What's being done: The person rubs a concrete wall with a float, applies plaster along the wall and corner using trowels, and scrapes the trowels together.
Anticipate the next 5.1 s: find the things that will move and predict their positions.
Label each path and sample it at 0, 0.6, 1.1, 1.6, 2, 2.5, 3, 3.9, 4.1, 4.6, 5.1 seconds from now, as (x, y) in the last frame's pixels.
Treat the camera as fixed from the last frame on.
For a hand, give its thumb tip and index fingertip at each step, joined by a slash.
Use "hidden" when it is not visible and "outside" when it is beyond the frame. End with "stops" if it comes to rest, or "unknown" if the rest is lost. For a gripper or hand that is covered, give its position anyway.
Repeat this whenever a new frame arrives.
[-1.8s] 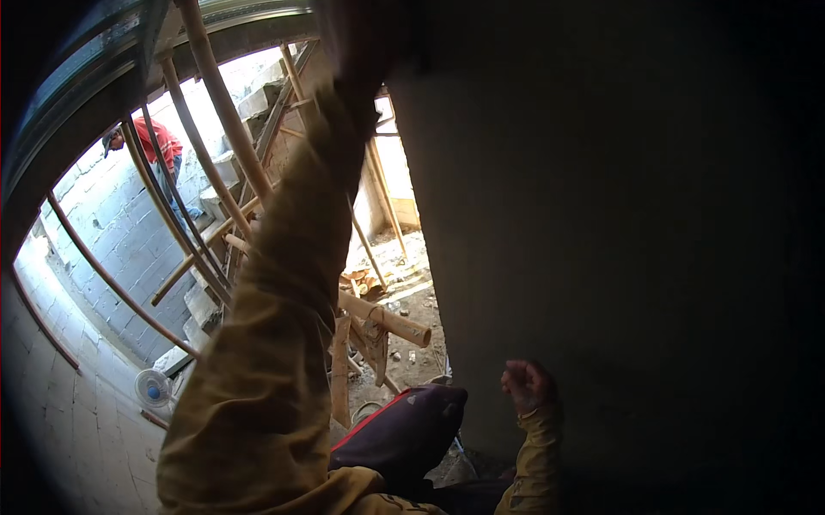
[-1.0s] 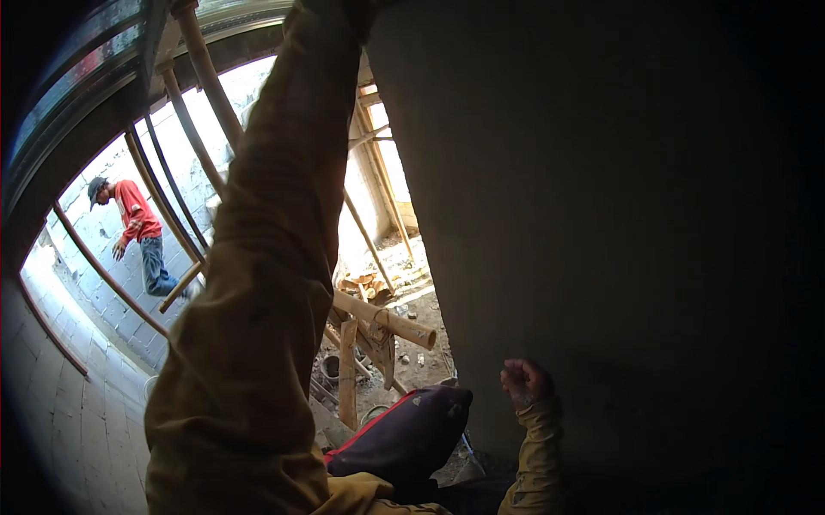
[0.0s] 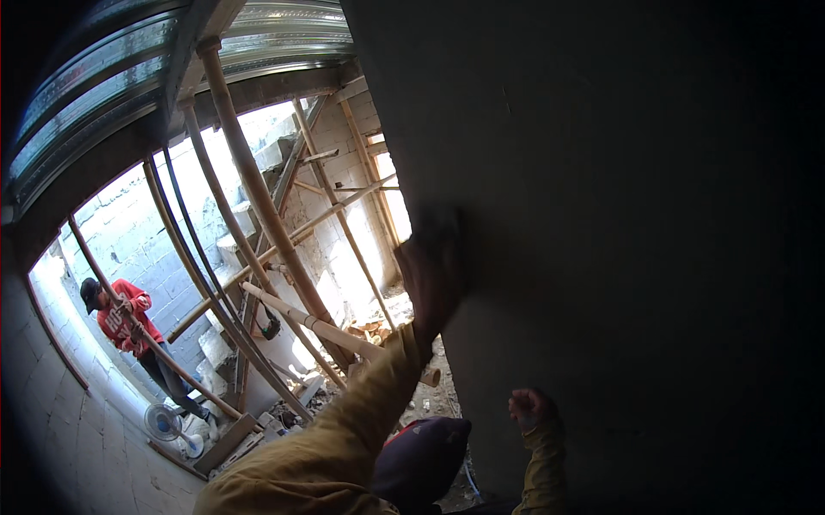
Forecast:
dark rectangular plastering float: (440, 238) (396, 36) outside (404, 129) (397, 73) (387, 13) (378, 22) (419, 92) (391, 107) (375, 66) (393, 86)
left hand: (446, 226)/(426, 205) (401, 24)/(387, 27) outside (409, 112)/(389, 104) (400, 59)/(383, 55) (394, 16)/(371, 10) (386, 27)/(363, 17) (424, 85)/(394, 71) (404, 98)/(377, 89) (382, 62)/(364, 60) (403, 73)/(371, 67)
right hand: (511, 401)/(514, 395) (508, 410)/(513, 404) (506, 409)/(511, 403) (505, 413)/(511, 408) (503, 414)/(510, 408) (501, 415)/(508, 409) (500, 418)/(509, 411) (500, 420)/(508, 415) (503, 422)/(510, 417) (503, 422)/(510, 419) (496, 423)/(506, 416)

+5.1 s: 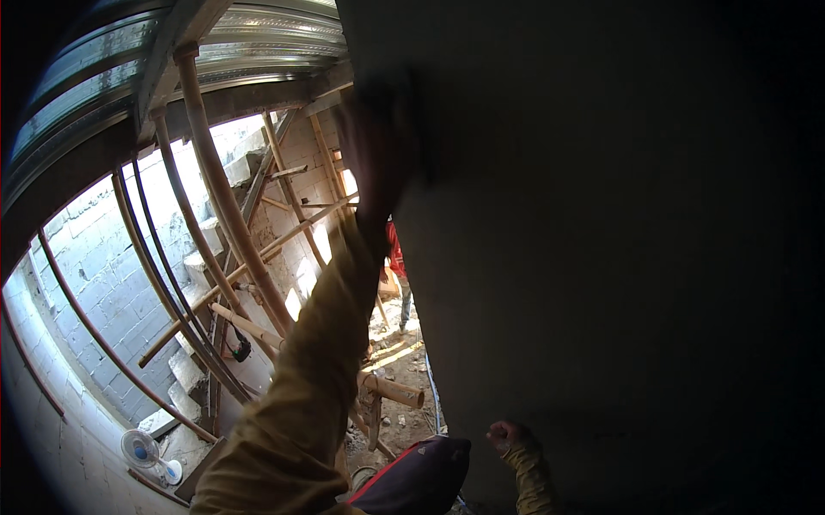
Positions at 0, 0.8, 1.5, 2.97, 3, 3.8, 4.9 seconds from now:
dark rectangular plastering float: (394, 116) (456, 253) (429, 87) (463, 183) (469, 180) (449, 41) outside
left hand: (407, 103)/(372, 93) (460, 285)/(428, 237) (403, 219)/(415, 216) (450, 226)/(461, 224) stops
right hand: (485, 437)/(493, 429) (439, 294)/(474, 266) (412, 96)/(450, 52) (448, 198)/(484, 160) (455, 185)/(492, 145) (428, 52)/(465, 3) outside

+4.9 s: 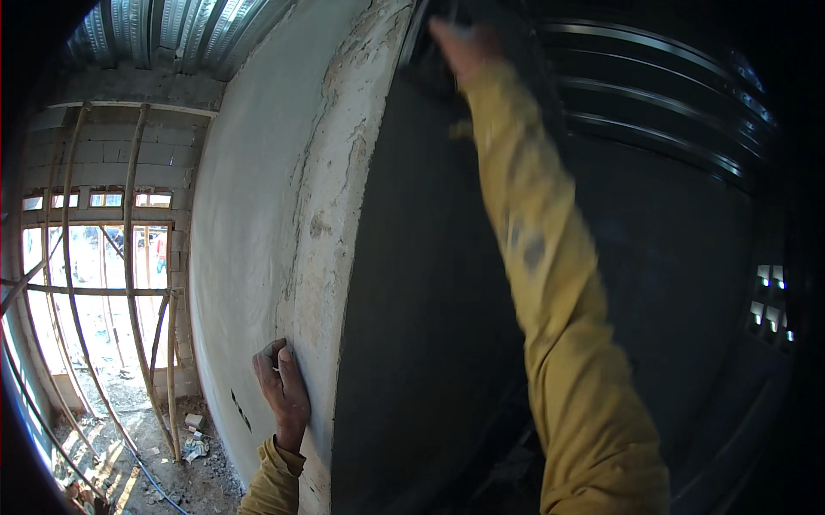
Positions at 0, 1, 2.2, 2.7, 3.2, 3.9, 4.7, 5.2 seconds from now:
dark rectangular plastering float: (436, 28) (378, 332) (439, 119) (405, 321) (414, 243) (430, 190) (444, 172) (389, 383)
left hand: (282, 352)/(282, 346) (281, 353)/(281, 345) (270, 353)/(274, 343) (269, 353)/(274, 342) (254, 355)/(266, 346) (265, 377)/(243, 353) (270, 377)/(255, 354) (266, 371)/(250, 349)
right hand: (419, 33)/(451, 44) (373, 336)/(409, 292) (449, 71)/(480, 69) (397, 335)/(431, 304) (407, 252)/(444, 224) (431, 197)/(460, 175) (439, 191)/(464, 170) (389, 395)/(410, 365)

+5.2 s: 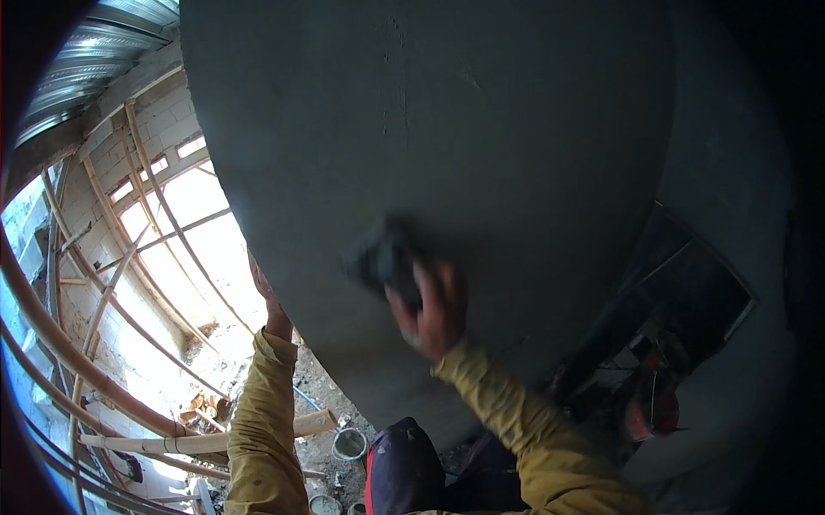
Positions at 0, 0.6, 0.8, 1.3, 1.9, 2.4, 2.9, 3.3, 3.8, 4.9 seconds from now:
dark rectangular plastering float: (387, 264) (297, 21) (332, 212) (281, 54) (270, 83) (298, 144) (321, 272) (290, 95) (313, 50) (390, 351)
left hand: (286, 255)/(270, 236) (263, 244)/(278, 233) (262, 241)/(278, 228) (265, 240)/(275, 224) (275, 235)/(285, 223) (277, 231)/(287, 218) (274, 231)/(285, 214) (275, 230)/(288, 216) (274, 229)/(289, 215) (270, 255)/(285, 239)
right hand: (392, 279)/(415, 240) outside (326, 248)/(362, 203) outside (270, 127)/(305, 82) (277, 174)/(328, 137) (305, 292)/(338, 260) (278, 135)/(314, 79) (289, 18)/outside (375, 367)/(401, 342)

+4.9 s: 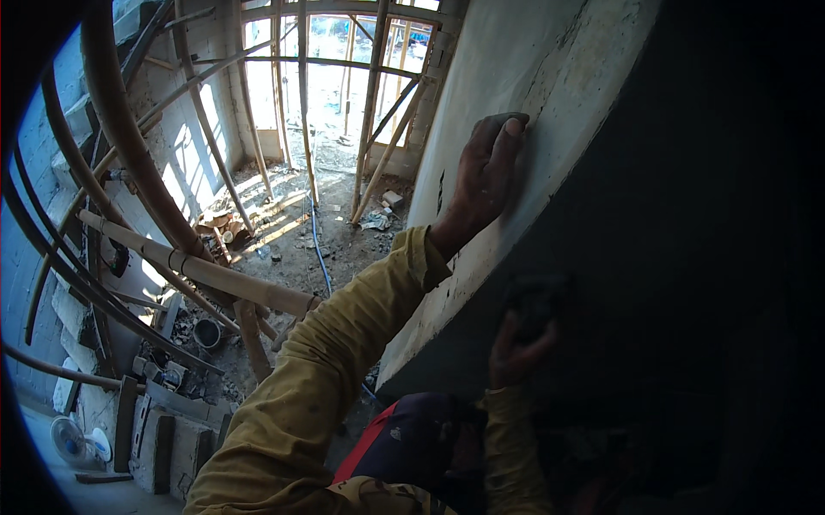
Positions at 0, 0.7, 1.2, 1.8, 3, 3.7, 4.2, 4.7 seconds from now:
dark rectangular plastering float: (536, 306) (613, 240) (647, 221) (506, 312) (648, 189) (535, 293) (534, 273) (512, 234)
left hand: (515, 127)/(521, 123) (404, 285)/(416, 271) (414, 313)/(421, 296) (399, 316)/(412, 300) (397, 310)/(411, 295) (402, 310)/(415, 296) (410, 309)/(420, 294) (402, 310)/(412, 290)
right hand: (509, 311)/(552, 305) (592, 252)/(635, 250) (632, 223)/(679, 235) (481, 317)/(520, 314) (607, 179)/(659, 181) (507, 300)/(553, 302) (507, 287)/(553, 286) (479, 268)/(528, 254)

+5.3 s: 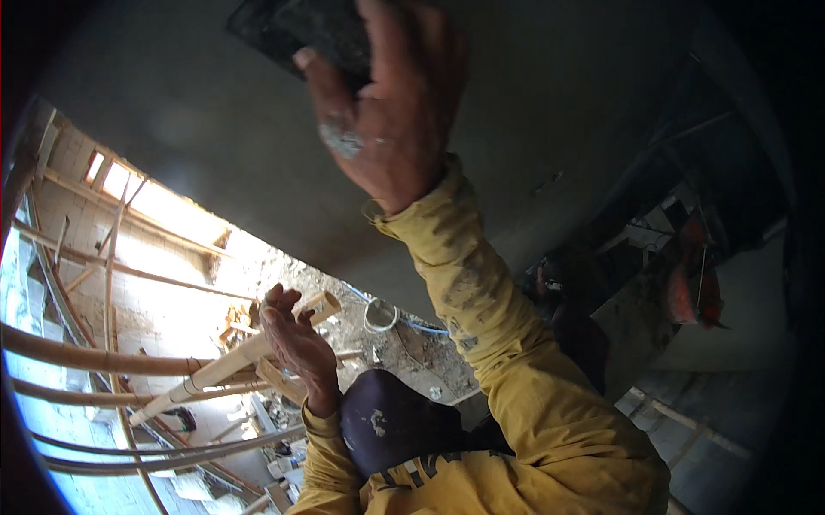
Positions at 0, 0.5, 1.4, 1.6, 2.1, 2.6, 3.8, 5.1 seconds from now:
dark rectangular plastering float: (316, 32) (415, 283) (301, 210) (397, 254) (347, 202) (359, 133) (284, 198) (397, 260)
left hand: (263, 314)/(276, 289) (264, 321)/(280, 292) (251, 335)/(267, 301) (249, 338)/(264, 305) (253, 335)/(269, 302) (257, 336)/(272, 301) (273, 311)/(258, 297) (255, 286)/(267, 269)
right hand: (323, 72)/(376, 10) (402, 289)/(426, 267) (321, 241)/(335, 193) (385, 265)/(406, 234) (344, 239)/(373, 199) (341, 196)/(395, 144) (311, 253)/(308, 218) (381, 275)/(416, 262)

